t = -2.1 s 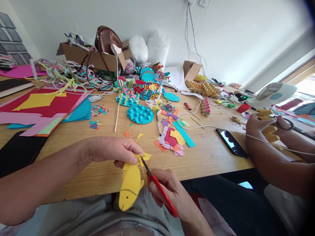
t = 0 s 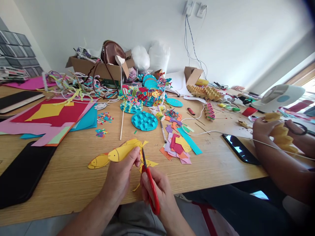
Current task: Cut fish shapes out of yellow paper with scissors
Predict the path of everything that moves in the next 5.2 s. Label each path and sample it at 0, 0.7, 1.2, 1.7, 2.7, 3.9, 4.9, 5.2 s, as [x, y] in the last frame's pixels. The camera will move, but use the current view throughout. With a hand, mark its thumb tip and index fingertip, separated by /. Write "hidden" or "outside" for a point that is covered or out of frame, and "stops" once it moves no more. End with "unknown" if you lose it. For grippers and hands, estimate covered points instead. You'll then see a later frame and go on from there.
red-handled scissors: [150, 184] [153, 188] [155, 188] [156, 190] [156, 193] [158, 192] [157, 192] [158, 189]
yellow paper fish: [124, 151] [126, 155] [128, 157] [126, 156] [127, 151] [128, 152] [129, 159] [128, 161]
left hand: [141, 148]/[138, 156] [143, 152]/[141, 154] [145, 152]/[142, 152] [144, 154]/[143, 156] [142, 156]/[142, 160] [144, 155]/[144, 164] [132, 156]/[136, 153] [138, 157]/[138, 166]
right hand: [141, 170]/[145, 189] [142, 173]/[148, 192] [146, 173]/[150, 194] [147, 174]/[153, 196] [144, 185]/[156, 199] [144, 180]/[155, 200] [148, 184]/[160, 199] [149, 183]/[163, 196]

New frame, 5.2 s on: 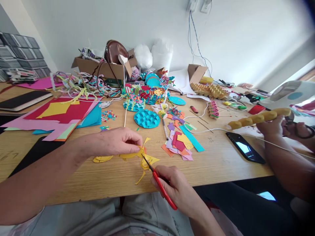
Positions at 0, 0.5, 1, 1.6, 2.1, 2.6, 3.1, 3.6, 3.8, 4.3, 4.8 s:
red-handled scissors: [159, 182] [163, 179] [165, 182] [166, 183] [166, 184] [164, 186] [163, 186] [164, 186] [164, 187] [164, 187] [165, 185]
yellow paper fish: [130, 154] [137, 164] [146, 171] [149, 172] [146, 176] [142, 177] [137, 177] [137, 178] [135, 179] [130, 178] [131, 175]
left hand: [140, 151]/[140, 159] [151, 150]/[147, 154] [152, 151]/[148, 157] [155, 153]/[149, 158] [153, 153]/[147, 160] [152, 156]/[144, 160] [151, 158]/[142, 160] [152, 161]/[144, 163] [150, 162]/[142, 164] [146, 164]/[140, 166] [147, 162]/[142, 163]
right hand: [150, 176]/[164, 189] [155, 169]/[156, 186] [156, 171]/[150, 185] [157, 171]/[153, 188] [157, 173]/[153, 188] [157, 175]/[158, 193] [156, 176]/[162, 197] [156, 176]/[161, 196] [156, 177]/[163, 198] [153, 179]/[163, 198] [155, 176]/[163, 195]

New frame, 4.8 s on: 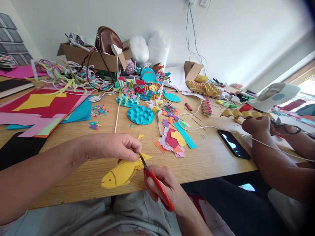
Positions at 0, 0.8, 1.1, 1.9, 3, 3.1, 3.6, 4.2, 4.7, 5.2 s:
red-handled scissors: [156, 184] [155, 182] [155, 183] [155, 181] [146, 150] [153, 144] [150, 141] [142, 168] [138, 175] [141, 175]
yellow paper fish: [120, 174] [120, 174] [118, 174] [119, 172] [117, 166] [127, 151] [120, 136] [113, 129] [116, 130] [119, 131]
left hand: [138, 160]/[132, 161] [137, 160]/[133, 160] [136, 161]/[131, 161] [136, 160]/[130, 159] [135, 158]/[133, 150] [131, 142]/[132, 132] [134, 141]/[134, 141] [123, 138]/[123, 142] [128, 139]/[129, 142] [130, 141]/[131, 145]
right hand: [146, 175]/[154, 193] [142, 175]/[156, 190] [141, 178]/[157, 189] [143, 174]/[154, 189] [132, 157]/[139, 152] [138, 150]/[144, 147] [134, 141]/[140, 139] [132, 154]/[137, 170] [129, 162]/[134, 179] [133, 162]/[137, 179]

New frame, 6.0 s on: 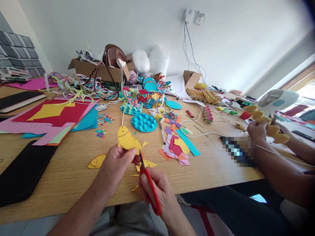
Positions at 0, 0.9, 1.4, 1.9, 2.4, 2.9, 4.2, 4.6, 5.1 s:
red-handled scissors: [150, 184] [151, 188] [151, 189] [152, 190] [152, 188] [154, 189] stops
yellow paper fish: [128, 140] [129, 142] [130, 142] [132, 144] [134, 143] [136, 144] [137, 146] stops
left hand: [139, 150]/[140, 153] [140, 154]/[141, 158] [139, 157]/[141, 161] [138, 158]/[142, 161] [139, 155]/[140, 159] [142, 156]/[143, 161] [146, 152]/[143, 157] stops
right hand: [142, 171]/[148, 190] [141, 174]/[151, 196] [140, 180]/[152, 199] [141, 180]/[153, 199] [141, 178]/[152, 197] [143, 177]/[152, 197] [149, 176]/[151, 196] [148, 178]/[149, 196] [147, 177]/[148, 195]

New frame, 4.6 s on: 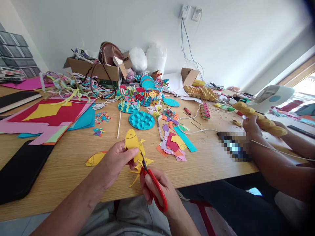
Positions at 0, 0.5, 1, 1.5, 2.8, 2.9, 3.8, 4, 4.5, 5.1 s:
yellow paper fish: [133, 144] [133, 144] [133, 146] [134, 146] [133, 148] [133, 148] [134, 148] [134, 148] [134, 149] [134, 152]
left hand: [142, 150]/[139, 156] [142, 149]/[138, 155] [143, 151]/[136, 159] [144, 151]/[138, 160] [142, 153]/[136, 162] [142, 153]/[136, 162] [143, 153]/[137, 163] [144, 154]/[137, 165] [144, 154]/[136, 165] [140, 149]/[134, 155]
right hand: [143, 173]/[145, 190] [142, 172]/[144, 190] [142, 172]/[140, 190] [144, 170]/[137, 187] [140, 172]/[145, 191] [140, 172]/[146, 191] [140, 173]/[145, 190] [140, 172]/[144, 191] [140, 173]/[146, 192] [139, 174]/[147, 195]

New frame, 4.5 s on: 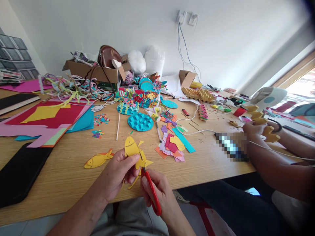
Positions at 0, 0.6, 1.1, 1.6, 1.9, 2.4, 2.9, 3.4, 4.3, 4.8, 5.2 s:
red-handled scissors: [150, 187] [150, 188] [150, 189] [151, 189] [154, 185] [156, 188] [153, 189] [153, 189] [155, 190] stops
yellow paper fish: [133, 150] [133, 153] [134, 153] [134, 157] [140, 160] [142, 163] [142, 162] [144, 164] [146, 165] stops
left hand: [143, 155]/[136, 166] [139, 150]/[133, 156] [139, 151]/[134, 157] [139, 148]/[135, 151] [141, 152]/[136, 156] [142, 158]/[139, 158] [142, 156]/[139, 160] [144, 156]/[139, 162] [146, 157]/[140, 164] stops
right hand: [140, 175]/[145, 193] [138, 175]/[146, 197] [139, 177]/[147, 196] [139, 176]/[147, 195] [145, 173]/[147, 191] [145, 172]/[145, 191] [146, 175]/[140, 191] [148, 175]/[141, 191] [148, 176]/[142, 193] stops

